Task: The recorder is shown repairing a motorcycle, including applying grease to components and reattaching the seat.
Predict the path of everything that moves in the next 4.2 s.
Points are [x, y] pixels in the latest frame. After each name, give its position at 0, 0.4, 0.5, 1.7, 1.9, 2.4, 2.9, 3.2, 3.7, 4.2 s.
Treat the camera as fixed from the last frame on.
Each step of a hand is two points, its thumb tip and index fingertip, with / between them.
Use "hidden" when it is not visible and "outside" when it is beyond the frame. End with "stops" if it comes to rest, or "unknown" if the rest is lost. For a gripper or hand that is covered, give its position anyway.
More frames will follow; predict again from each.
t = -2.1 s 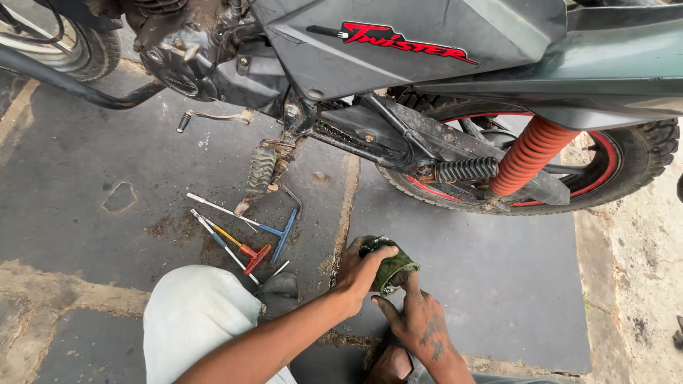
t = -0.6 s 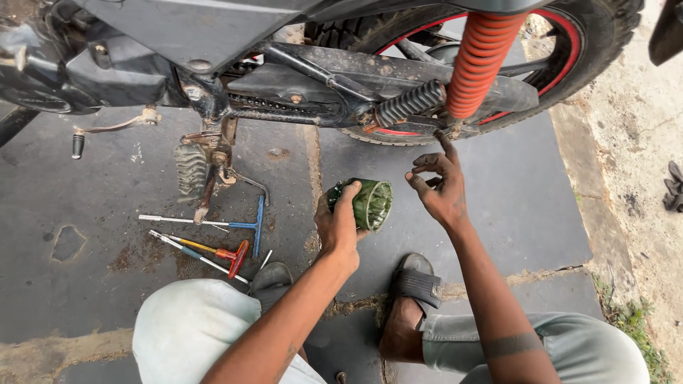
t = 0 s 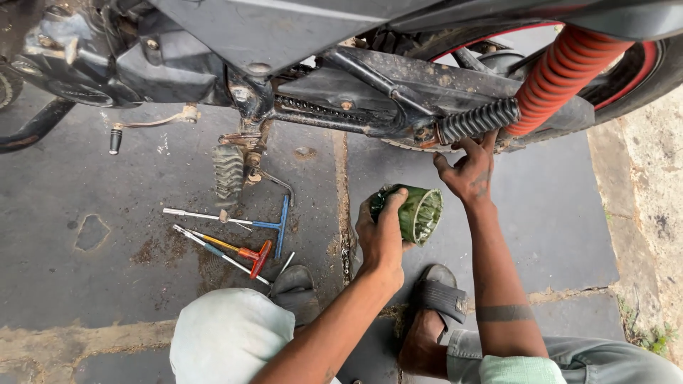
green grease container: [411, 213] [410, 213] [406, 213] [395, 213] [378, 198] [406, 206] [403, 204] [405, 207] [400, 205] [396, 195]
left hand: [401, 192]/[392, 193] [401, 192]/[391, 192] [398, 192]/[388, 193] [387, 185]/[383, 188] [375, 202]/[372, 176] [394, 183]/[384, 184] [392, 183]/[382, 185] [395, 186]/[387, 186] [389, 183]/[380, 184] [384, 175]/[378, 177]
right hand: [438, 155]/[452, 148] [448, 160]/[458, 153] [456, 165]/[463, 156] [439, 163]/[459, 150] [458, 147]/[470, 133] [462, 152]/[460, 145] [433, 160]/[449, 148] [428, 159]/[445, 147] [441, 163]/[443, 162] [440, 145]/[442, 143]

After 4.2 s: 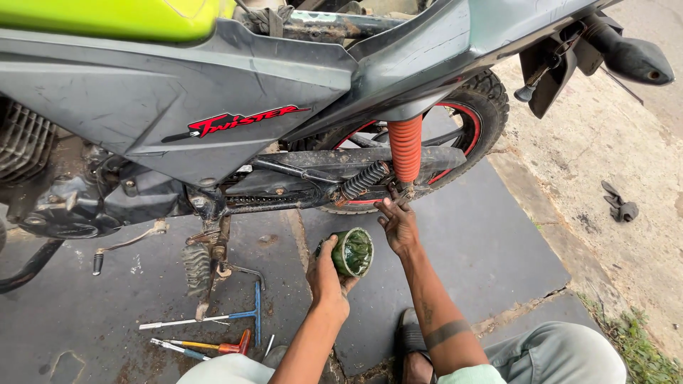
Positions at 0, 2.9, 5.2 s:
green grease container: [351, 253] hidden outside
right hand: [386, 200]/[389, 199] outside unknown

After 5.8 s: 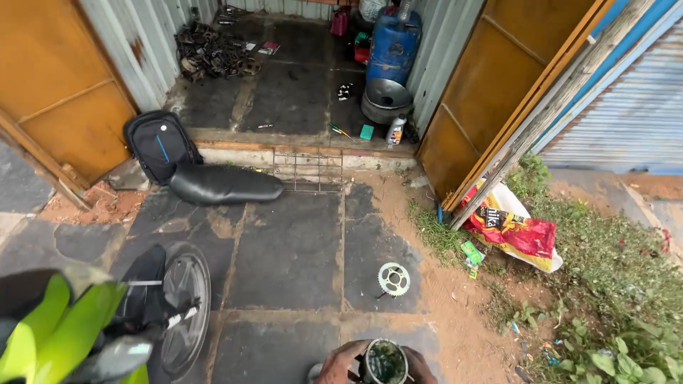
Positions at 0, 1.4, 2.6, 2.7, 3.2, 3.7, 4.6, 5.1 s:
green grease container: [384, 363] [402, 104] [411, 112] [400, 115] [400, 115] [400, 115] [400, 115] hidden
black and white rag: [345, 92] [345, 92] [345, 92] [345, 92] [345, 92] [345, 92] [346, 77] [333, 66]
left hand: [366, 374]/[371, 343] [394, 130]/[396, 124] [403, 141]/[403, 136] [394, 138]/[395, 133] [323, 158]/[315, 157] [354, 118]/[352, 112] [335, 68]/[335, 68] [341, 43]/[335, 50]
right hand: [393, 371]/[392, 353] [395, 138]/[409, 133] [411, 127]/[417, 120] [416, 127]/[420, 121] [387, 123]/[387, 120] [360, 115]/[363, 114] [356, 78]/[357, 79] unknown

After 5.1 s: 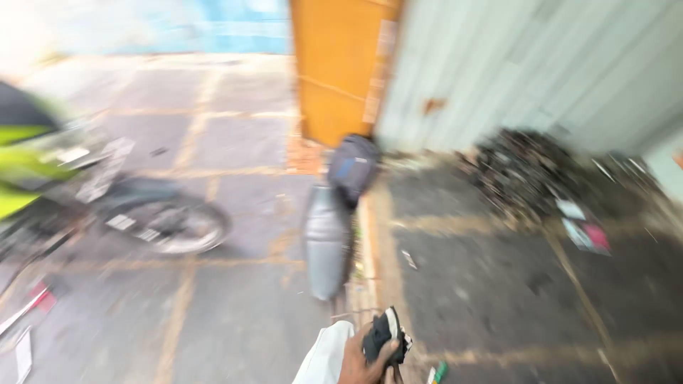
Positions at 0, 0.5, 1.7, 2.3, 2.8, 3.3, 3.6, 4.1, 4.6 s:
black and white rag: [385, 336] [255, 313] [174, 145] [113, 45] [135, 81] [125, 49] [78, 33] [4, 2] outside
left hand: [396, 343]/[391, 330] [223, 293]/[235, 307] [160, 143]/[186, 140] [125, 47]/[105, 48] [128, 80]/[133, 92] [106, 46]/[124, 64] [64, 51]/[90, 59] [2, 6]/outside outside

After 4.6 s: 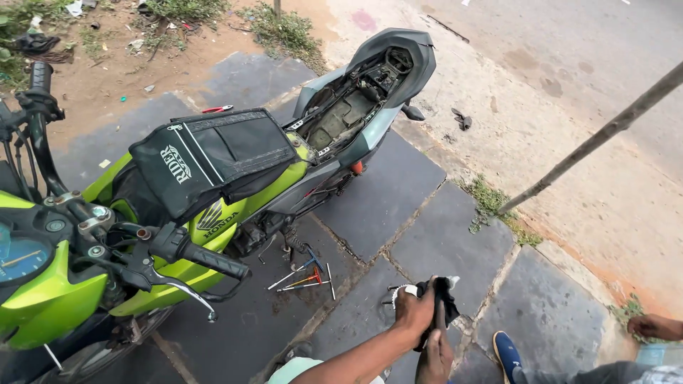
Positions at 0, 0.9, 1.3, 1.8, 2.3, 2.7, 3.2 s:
black and white rag: [441, 303] [401, 360] outside hidden hidden hidden hidden
left hand: [436, 280]/[428, 295] outside/[383, 376] outside outside outside outside outside
right hand: [439, 330]/[438, 304] [397, 319]/[383, 314] outside unknown

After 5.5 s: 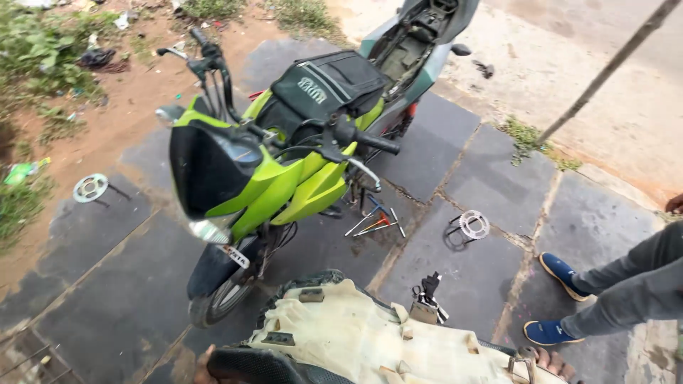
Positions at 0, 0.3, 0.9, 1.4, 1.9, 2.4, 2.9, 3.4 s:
black and white rag: [430, 292] [430, 292] [430, 292] [430, 292] [430, 292] [430, 292] [371, 281] [387, 315]
black motorcycle seat: hidden hidden [485, 207] [473, 154] [398, 168] [343, 179] [334, 174] [334, 174]

